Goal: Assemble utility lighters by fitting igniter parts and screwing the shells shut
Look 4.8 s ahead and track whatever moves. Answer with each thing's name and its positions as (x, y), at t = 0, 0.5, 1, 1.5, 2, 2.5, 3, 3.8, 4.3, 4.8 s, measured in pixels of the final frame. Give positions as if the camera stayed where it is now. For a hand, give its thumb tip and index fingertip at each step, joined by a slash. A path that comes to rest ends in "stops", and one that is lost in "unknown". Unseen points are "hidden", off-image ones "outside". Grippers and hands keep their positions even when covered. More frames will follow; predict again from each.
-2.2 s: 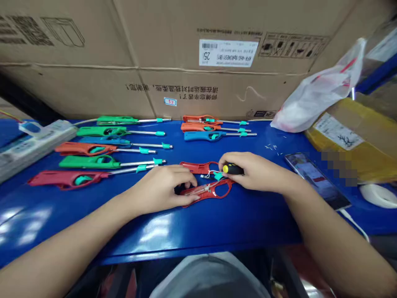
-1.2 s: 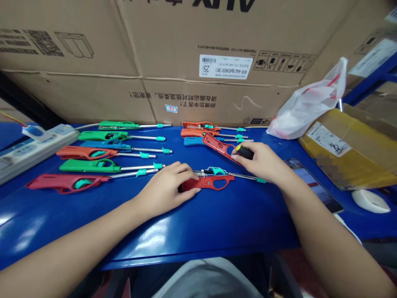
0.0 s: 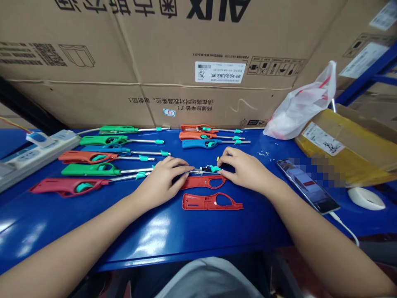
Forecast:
black and yellow screwdriver: (222, 161) (245, 167) (245, 167) (245, 167) (245, 167) (245, 167) (245, 167) (245, 167) (245, 167) (227, 154)
clear lighter gas tank: (194, 171) (192, 175) (192, 176) (185, 169) (192, 177) (188, 174) (190, 174) (194, 173) stops
metal lighter barrel with igniter wires: hidden (258, 180) (260, 180) (262, 180) (263, 181) hidden hidden (241, 177) (245, 174) (229, 164)
left hand: (187, 174)/(195, 169) (192, 175)/(194, 174) (194, 179)/(202, 174) (187, 172)/(193, 167) (194, 181)/(202, 175) (190, 175)/(194, 170) (193, 179)/(198, 174) (197, 192)/(199, 182) (196, 189)/(198, 178) (194, 182)/(198, 175)
right hand: (220, 171)/(219, 168) (209, 176)/(205, 174) (206, 177)/(209, 180) (212, 176)/(212, 177) (208, 178)/(207, 178) (222, 172)/(218, 170) (219, 172)/(218, 169) (230, 153)/(224, 154) (241, 172)/(239, 174) (224, 158)/(225, 158)

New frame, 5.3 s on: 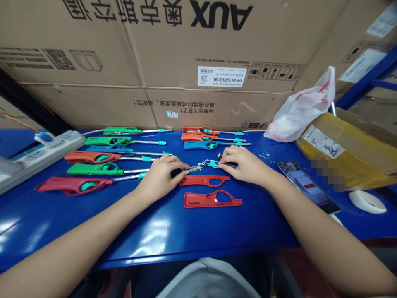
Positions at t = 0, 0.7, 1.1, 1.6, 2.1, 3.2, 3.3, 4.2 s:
metal lighter barrel with igniter wires: (232, 166) (228, 162) (227, 151) (228, 170) (226, 176) (222, 178) (224, 181) (237, 191)
left hand: (187, 171)/(190, 169) (195, 181)/(196, 182) (201, 201)/(202, 193) (200, 202)/(197, 193) (196, 179)/(194, 157) (195, 177)/(204, 169) (196, 180)/(206, 172) (204, 195)/(211, 193)
right hand: (220, 165)/(219, 169) (224, 165)/(226, 162) (228, 153)/(229, 154) (222, 176)/(224, 172) (220, 183)/(225, 179) (221, 176)/(216, 179) (224, 180)/(219, 183) (239, 192)/(227, 192)

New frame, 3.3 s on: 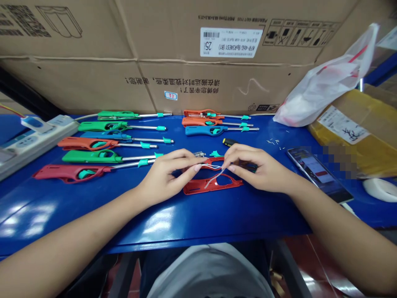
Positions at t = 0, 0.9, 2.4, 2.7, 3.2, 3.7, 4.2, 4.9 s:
red lighter shell half: (212, 185) (215, 183) (211, 180) (211, 181) (211, 181) (204, 179) stops
metal lighter barrel with igniter wires: (231, 169) (243, 179) (244, 183) (246, 181) (249, 181) (242, 179) (235, 177) (235, 177)
left hand: (199, 168)/(210, 160) (207, 184)/(215, 181) (207, 189)/(208, 177) (206, 189)/(209, 177) (206, 187)/(212, 176) (202, 185)/(206, 179) (203, 185)/(209, 180) (204, 181)/(209, 172)
right hand: (230, 168)/(224, 171) (246, 181)/(233, 181) (247, 183)/(238, 185) (246, 183)/(238, 177) (244, 185)/(239, 188) (214, 173)/(217, 174) (212, 175)/(210, 177) (214, 175)/(211, 176)

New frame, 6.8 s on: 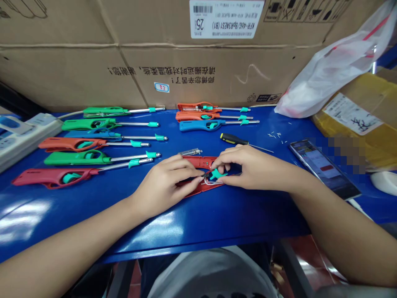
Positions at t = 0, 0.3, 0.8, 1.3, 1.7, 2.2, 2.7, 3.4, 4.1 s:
left hand: (201, 180)/(206, 177) (203, 181)/(208, 179) (203, 182)/(208, 180) (203, 183)/(208, 181) (206, 200)/(211, 182) (202, 193)/(211, 182) stops
right hand: (220, 179)/(216, 177) (218, 182)/(220, 182) (215, 184)/(213, 183) (212, 186)/(211, 185) (217, 182)/(213, 183) (217, 184)/(225, 185) (229, 180)/(227, 185) (227, 179)/(226, 189) (220, 179)/(223, 182)

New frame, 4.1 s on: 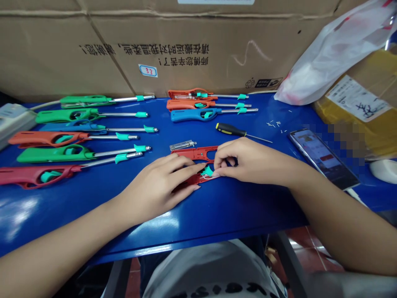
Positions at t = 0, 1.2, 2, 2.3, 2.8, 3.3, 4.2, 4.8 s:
right hand: (215, 173)/(219, 176) (231, 170)/(227, 176) (232, 165)/(230, 169) (234, 165)/(230, 171) (231, 168)/(226, 174) (230, 166)/(224, 171) (229, 170)/(232, 173) (229, 170)/(235, 171)

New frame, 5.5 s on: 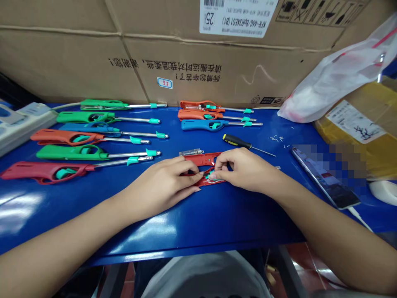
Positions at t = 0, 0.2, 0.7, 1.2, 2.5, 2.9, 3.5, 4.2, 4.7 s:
clear lighter gas tank: (191, 152) (191, 152) (191, 152) (191, 152) (191, 152) (191, 152) (194, 153) (187, 144) (191, 150)
metal lighter barrel with igniter wires: (264, 170) (264, 170) (250, 172) (238, 173) (237, 175) (237, 176) hidden hidden hidden
left hand: (198, 188)/(205, 180) (200, 186)/(202, 177) (197, 185)/(206, 171) (198, 186)/(204, 175) (197, 187)/(211, 181) (197, 188)/(210, 183) (189, 162)/(193, 159) (187, 148)/(184, 144) (188, 147)/(195, 164)
right hand: (215, 173)/(220, 177) (214, 172)/(220, 176) (227, 178)/(229, 179) (233, 176)/(229, 181) (230, 177)/(231, 180) (230, 178)/(231, 180) (223, 177)/(231, 179) (223, 176)/(230, 179) (225, 177)/(221, 178)

